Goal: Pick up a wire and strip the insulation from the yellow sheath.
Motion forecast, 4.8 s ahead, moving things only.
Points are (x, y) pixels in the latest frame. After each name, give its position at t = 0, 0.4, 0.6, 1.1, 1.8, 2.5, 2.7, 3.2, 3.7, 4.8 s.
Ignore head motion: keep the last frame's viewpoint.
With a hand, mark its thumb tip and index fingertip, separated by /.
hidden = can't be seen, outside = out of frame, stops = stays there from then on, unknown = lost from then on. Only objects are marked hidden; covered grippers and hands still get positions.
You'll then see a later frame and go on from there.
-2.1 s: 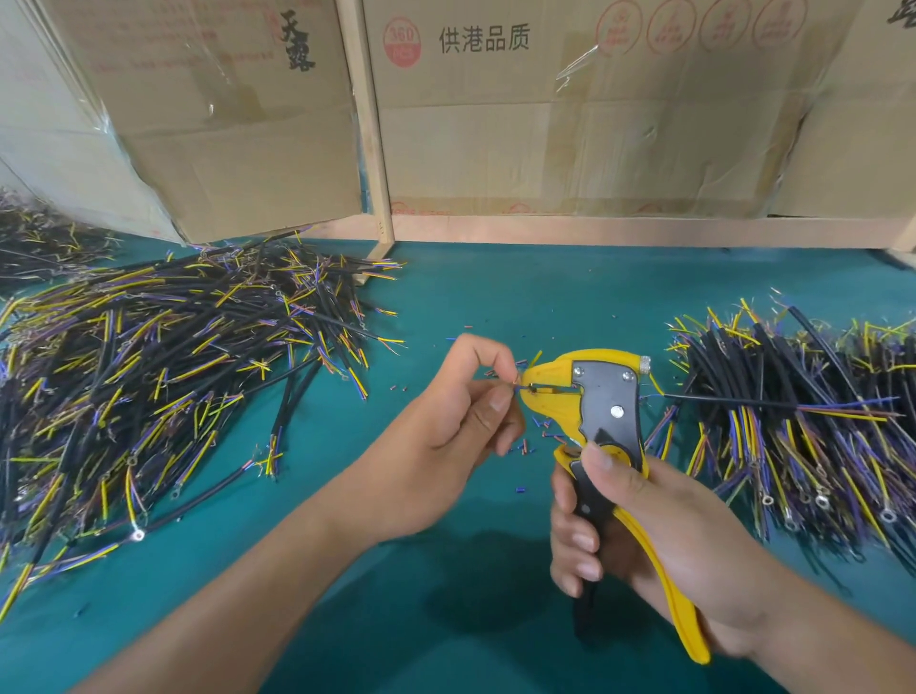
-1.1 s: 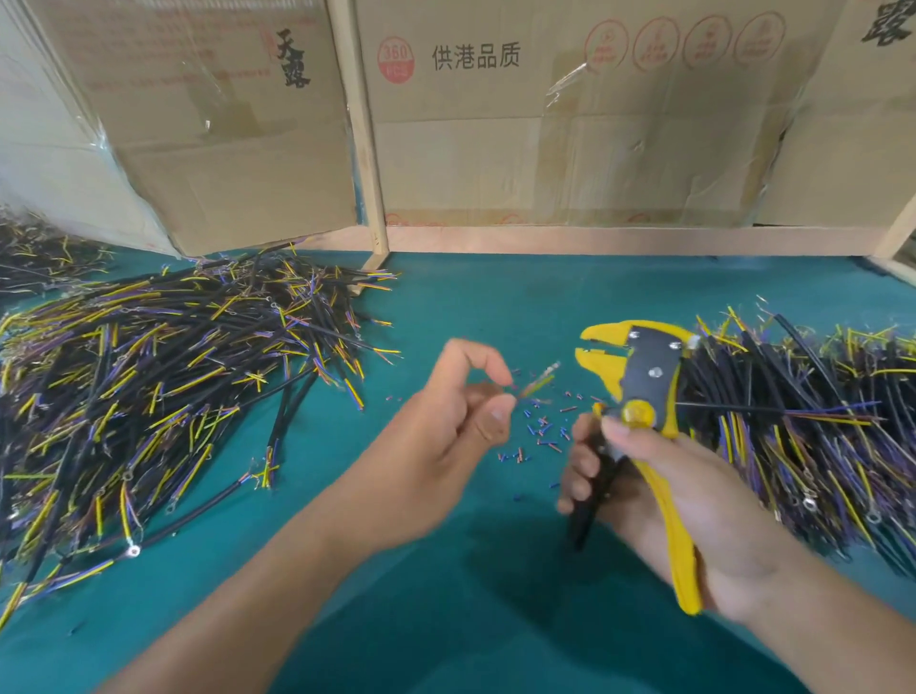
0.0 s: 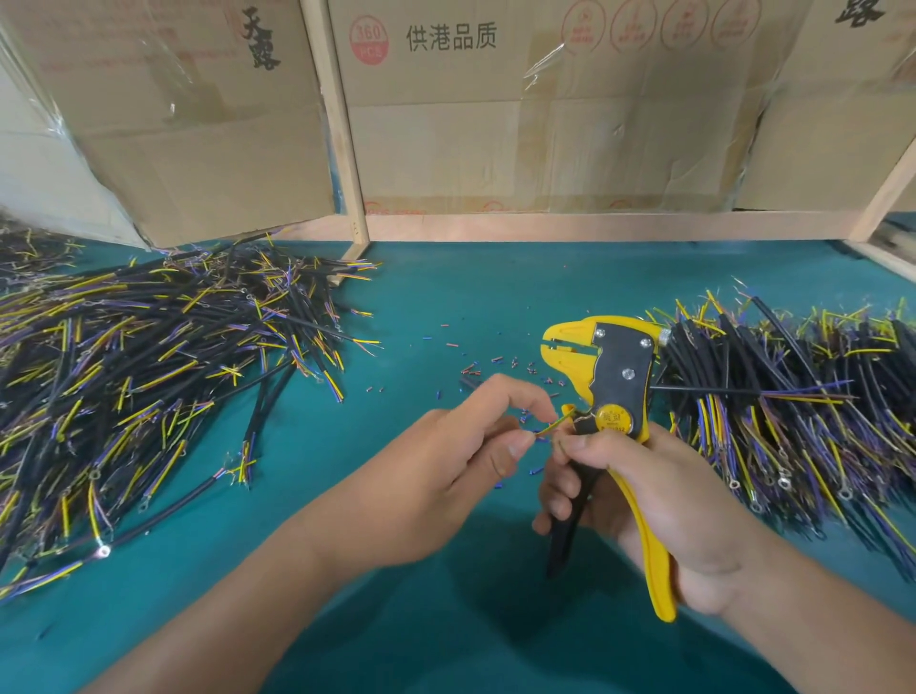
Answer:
left hand: (524, 430)/(551, 420) (527, 429)/(552, 436) (520, 424)/(539, 432) (527, 427)/(548, 435) (530, 438)/(546, 441) (520, 429)/(540, 430) (527, 436)/(548, 435) (527, 435)/(544, 433) (518, 431)/(535, 429) (516, 428)/(532, 428)
right hand: (550, 443)/(554, 463) (537, 445)/(541, 460) (540, 441)/(533, 457) (553, 440)/(553, 455) (545, 441)/(538, 463) (550, 445)/(541, 452) (549, 451)/(543, 456) (556, 446)/(545, 449) (552, 433)/(533, 458) (559, 450)/(553, 456)

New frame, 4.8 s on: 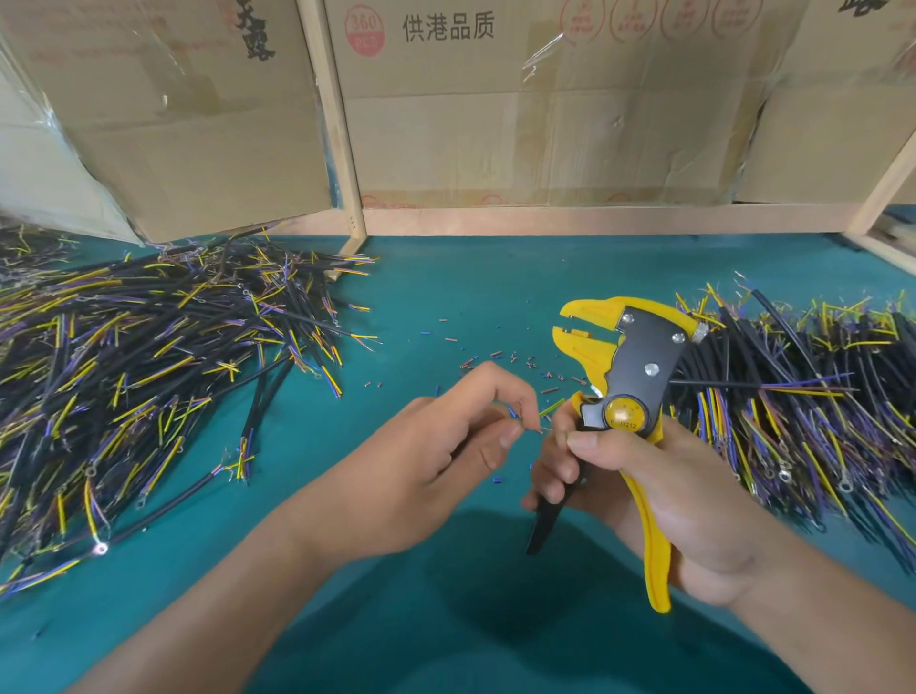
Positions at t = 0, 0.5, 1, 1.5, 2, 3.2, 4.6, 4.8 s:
yellow and black wire stripper: (627, 408) (615, 415) (608, 415) (593, 444) (590, 452) (616, 419) (590, 425) (594, 434)
black cable with colored wires: (522, 416) (517, 423) (462, 370) (477, 383) (483, 395) (454, 391) (410, 393) (413, 392)
left hand: (517, 423)/(533, 422) (506, 421)/(518, 420) (458, 375)/(469, 373) (473, 380)/(481, 373) (481, 393)/(476, 392) (461, 387)/(454, 411) (449, 382)/(447, 403) (450, 383)/(462, 392)
right hand: (560, 444)/(554, 451) (565, 446)/(555, 459) (568, 462)/(556, 474) (554, 495)/(551, 504) (545, 499)/(552, 515) (567, 438)/(610, 499) (557, 471)/(530, 487) (554, 478)/(537, 495)

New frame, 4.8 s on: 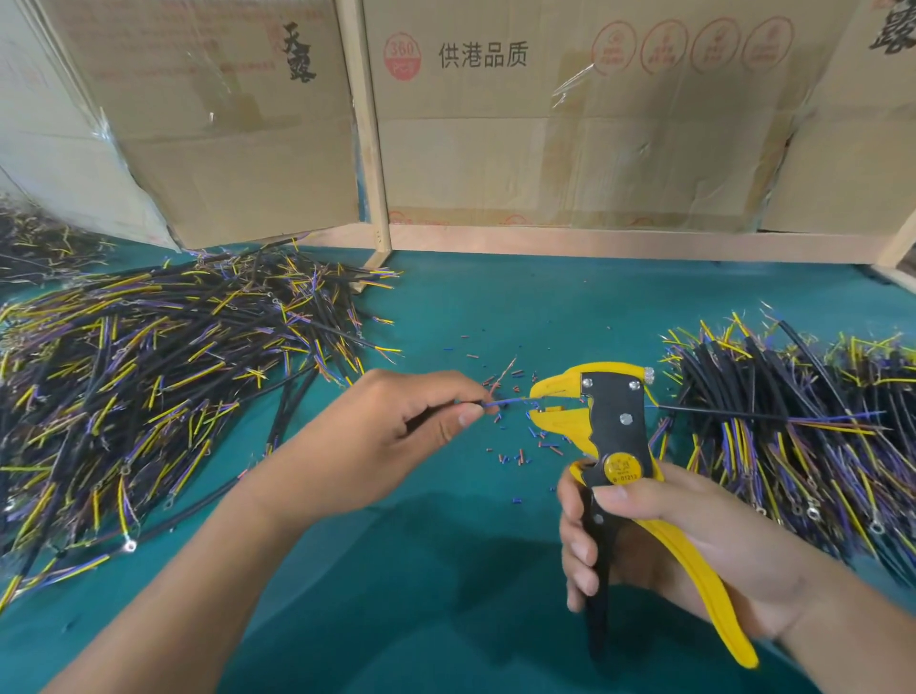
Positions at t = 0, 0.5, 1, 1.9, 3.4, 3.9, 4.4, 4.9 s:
yellow and black wire stripper: (621, 461) (628, 471) (665, 433) (586, 454) (587, 452) (579, 452) stops
black cable with colored wires: (441, 409) (447, 418) (423, 379) (569, 388) hidden hidden hidden hidden
black cable with colored wires: hidden hidden hidden hidden hidden hidden (471, 363) (491, 376)
left hand: (478, 402)/(488, 412) (482, 408)/(490, 422) (438, 379)/(446, 401) (606, 347)/(608, 357) (555, 273)/(538, 289) (347, 339)/(350, 329) (463, 324)/(452, 336) (485, 335)/(483, 348)
right hand: (581, 504)/(562, 519) (576, 491)/(580, 537) (637, 434)/(644, 504) (580, 494)/(535, 464) (573, 476)/(517, 459) (576, 480)/(518, 471) (572, 480)/(516, 473) (568, 475)/(517, 474)

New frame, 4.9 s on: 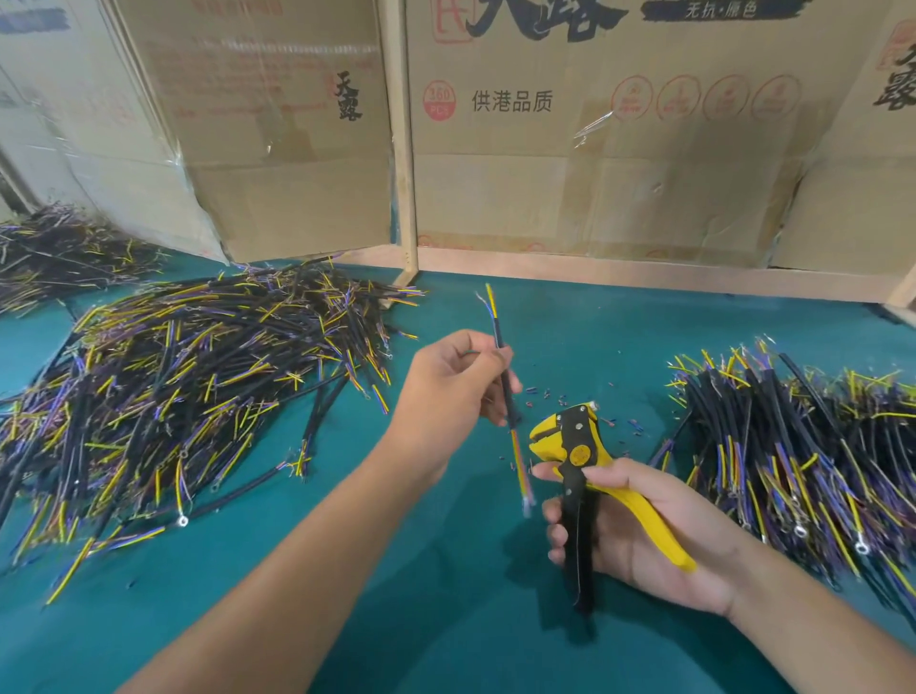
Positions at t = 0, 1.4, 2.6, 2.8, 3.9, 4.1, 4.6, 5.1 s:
yellow and black wire stripper: (580, 459) (613, 440) (634, 455) (634, 455) (627, 452) (628, 452) (629, 453) (634, 439)
black cable with colored wires: (507, 389) (485, 420) (508, 412) (511, 411) (509, 408) (508, 406) (513, 407) (536, 403)
left hand: (503, 352)/(501, 363) (517, 369)/(516, 396) (541, 410)/(540, 406) (544, 410)/(542, 408) (541, 404)/(536, 411) (537, 398)/(538, 409) (538, 397)/(542, 408) (530, 391)/(528, 427)
right hand: (572, 481)/(526, 480) (592, 487)/(551, 429) (609, 499)/(569, 496) (606, 497)/(573, 496) (596, 482)/(585, 503) (595, 483)/(583, 501) (592, 473)/(591, 511) (605, 447)/(617, 503)

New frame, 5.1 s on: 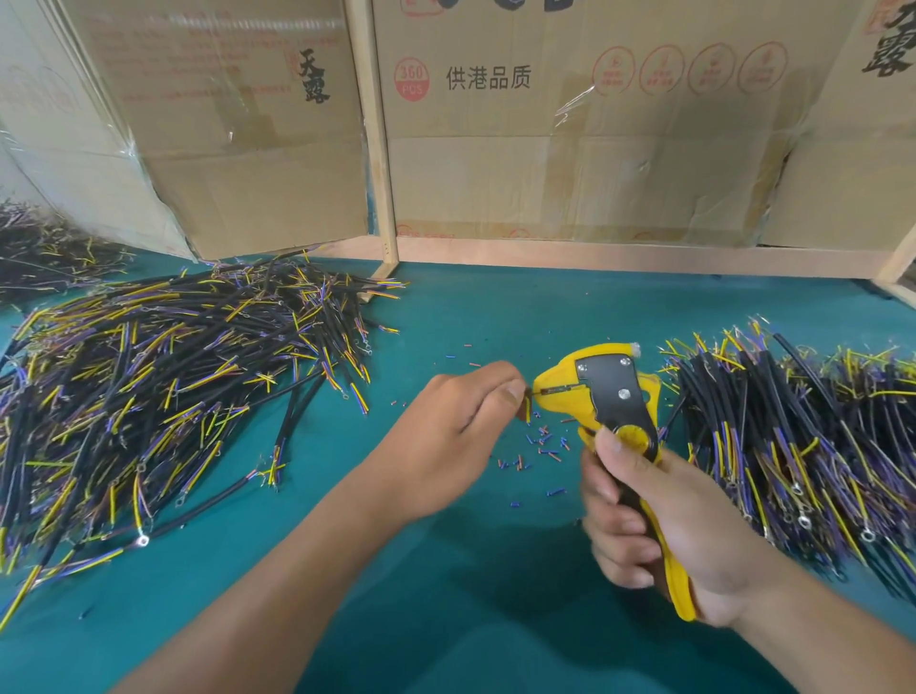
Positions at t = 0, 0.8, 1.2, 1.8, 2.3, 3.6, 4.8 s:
yellow and black wire stripper: (627, 432) (734, 383) (628, 423) (619, 431) (619, 432) (621, 454) (623, 452)
black cable with colored wires: (521, 396) (385, 331) (458, 385) (462, 388) (461, 385) (487, 401) (491, 399)
left hand: (514, 384)/(513, 424) (378, 310)/(382, 344) (497, 375)/(468, 398) (494, 372)/(486, 364) (500, 371)/(494, 369) (512, 396)/(523, 393) (519, 401)/(518, 389)
right hand: (596, 444)/(610, 502) (694, 395)/(684, 444) (595, 444)/(564, 459) (588, 452)/(554, 465) (590, 454)/(555, 468) (594, 484)/(568, 502) (601, 462)/(581, 516)

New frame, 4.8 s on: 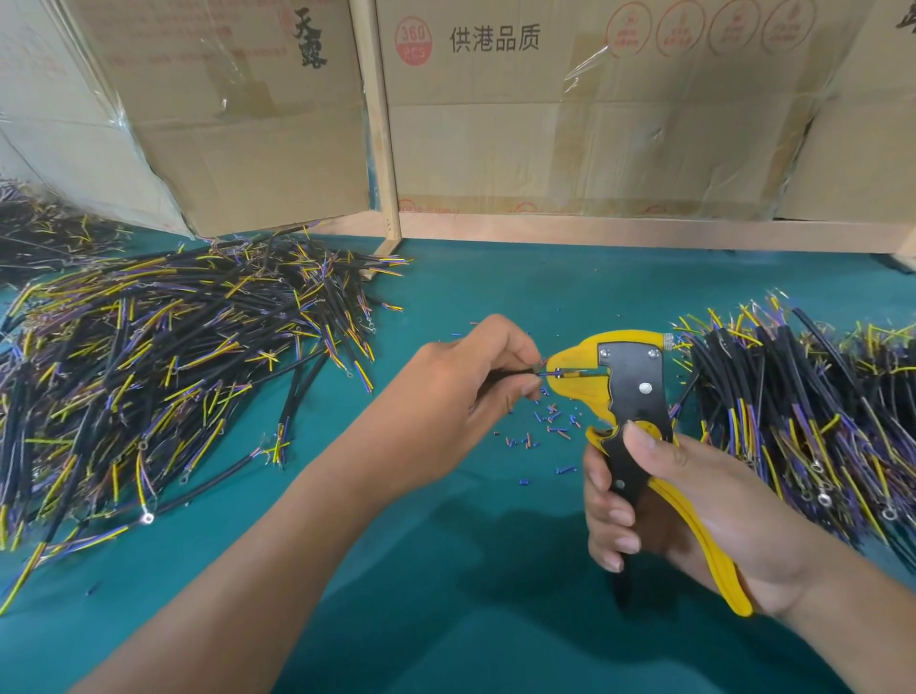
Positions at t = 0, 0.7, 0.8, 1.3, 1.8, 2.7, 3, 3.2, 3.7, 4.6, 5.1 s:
yellow and black wire stripper: (641, 428) (639, 431) (638, 432) (633, 423) (620, 416) (645, 394) (645, 393) (621, 384) (633, 400) (649, 403) (652, 404)
black cable with colored wires: (501, 375) (503, 378) (502, 377) (504, 386) (482, 385) (452, 380) (454, 409) (456, 410) (478, 403) (675, 418) hidden
left hand: (531, 376)/(529, 364) (530, 378)/(528, 368) (529, 378)/(528, 370) (521, 391)/(519, 379) (504, 389)/(494, 396) (497, 343)/(502, 351) (498, 344)/(520, 344) (502, 346)/(521, 347) (524, 364)/(540, 350) (668, 326)/(658, 302) unknown
right hand: (619, 439)/(595, 494) (617, 441)/(596, 497) (616, 443)/(599, 499) (610, 424)/(621, 497) (601, 428)/(607, 494) (625, 399)/(583, 426) (619, 395)/(579, 423) (585, 393)/(562, 414) (605, 405)/(572, 421) (614, 400)/(590, 412) (616, 401)/(614, 422)

